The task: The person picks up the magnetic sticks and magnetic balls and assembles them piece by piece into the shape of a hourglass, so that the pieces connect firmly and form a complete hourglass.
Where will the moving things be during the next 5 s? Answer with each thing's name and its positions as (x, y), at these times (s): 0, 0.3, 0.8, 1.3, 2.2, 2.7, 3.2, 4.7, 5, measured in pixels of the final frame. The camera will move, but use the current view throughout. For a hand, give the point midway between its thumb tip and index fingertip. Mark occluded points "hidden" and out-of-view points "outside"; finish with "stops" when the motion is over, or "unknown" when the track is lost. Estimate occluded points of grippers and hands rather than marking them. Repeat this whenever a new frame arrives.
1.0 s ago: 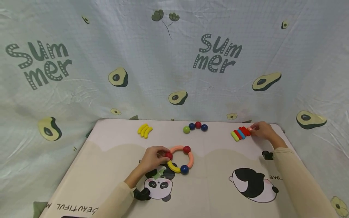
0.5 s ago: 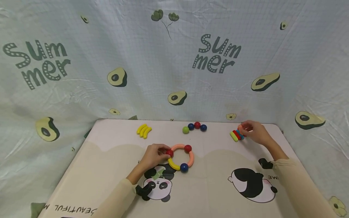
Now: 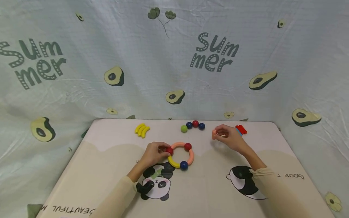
short pink magnetic stick: (214, 134) (197, 138) (190, 138) stops
short red magnetic stick: (243, 129) (243, 129) (243, 129) (243, 129) (243, 129) (243, 129) (243, 128) (190, 154) (190, 155)
right hand: (212, 134) (195, 139) (188, 139) (189, 139) (221, 123) (238, 125) (241, 129) (188, 155) (188, 156)

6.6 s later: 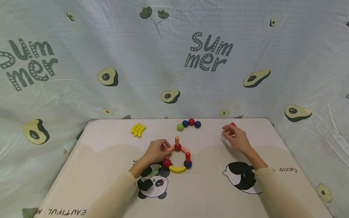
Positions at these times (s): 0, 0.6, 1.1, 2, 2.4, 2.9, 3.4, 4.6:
short pink magnetic stick: (177, 140) (176, 142) (171, 143) (167, 146) (171, 149) stops
short red magnetic stick: (188, 157) (188, 158) (187, 154) (187, 142) stops
short red magnetic stick: (233, 125) (233, 125) (235, 127) (215, 137) (202, 148) (189, 156) (187, 159) (187, 161)
right hand: (221, 131) (233, 124) (233, 126) (213, 136) (200, 148) (187, 157) (185, 159) (196, 130)

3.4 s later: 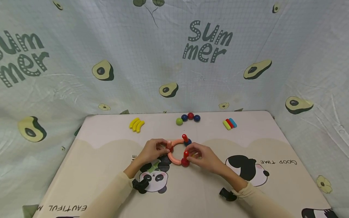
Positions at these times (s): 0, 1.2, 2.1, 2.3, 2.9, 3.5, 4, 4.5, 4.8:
dark blue magnetic ball: (197, 118) (197, 118) (197, 119) (197, 120) (197, 121) (194, 134) (188, 147) stops
right hand: (184, 155) (195, 125) (194, 119) (194, 119) (195, 122) (192, 135) (186, 149) stops

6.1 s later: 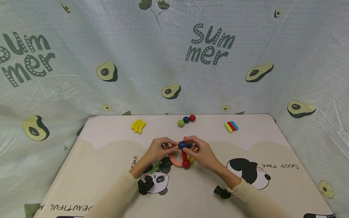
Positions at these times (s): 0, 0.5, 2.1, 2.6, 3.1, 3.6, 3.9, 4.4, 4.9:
ring of curved magnetic sticks and balls: (182, 154) (182, 154) (180, 160) (181, 163) (183, 162) (184, 158) (184, 156) (183, 152) (185, 150)
short pink magnetic stick: (177, 147) (177, 147) (175, 157) (176, 161) (180, 162) (184, 159) (185, 158) (187, 153) (190, 151)
short red magnetic stick: (185, 139) (185, 139) (178, 144) (178, 147) (178, 148) (178, 149) (177, 148) (176, 146) (179, 145)
short red magnetic stick: (184, 156) (184, 156) hidden hidden (197, 154) (193, 150) (191, 148) (190, 141) (191, 139)
right hand: (181, 145) (181, 145) (179, 149) (180, 152) (183, 152) (185, 149) (183, 147) (183, 142) (185, 141)

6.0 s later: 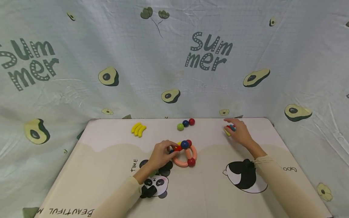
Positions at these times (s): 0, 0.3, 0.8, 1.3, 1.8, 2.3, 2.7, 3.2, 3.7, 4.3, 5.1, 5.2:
short light blue magnetic stick: (232, 128) (232, 128) (232, 127) (231, 127) (228, 123) (208, 127) (193, 132) (184, 134) (187, 130) (186, 130) (185, 133) (186, 133)
left hand: (177, 150) (177, 148) (182, 145) (183, 145) (182, 143) stops
right hand: (222, 124) (229, 125) (230, 128) (231, 128) (226, 124) (207, 125) (192, 130) (185, 133) (185, 131) (185, 132) (201, 132) (204, 132)

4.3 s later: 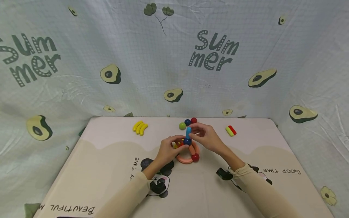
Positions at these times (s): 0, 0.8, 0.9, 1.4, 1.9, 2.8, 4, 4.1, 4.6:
short red magnetic stick: (232, 130) (232, 130) (232, 130) (232, 130) (232, 130) (233, 131) (200, 129) (197, 130) (193, 134)
right hand: (186, 132) (203, 133) (206, 133) (224, 130) (233, 128) (231, 131) (198, 129) (195, 130) (190, 133)

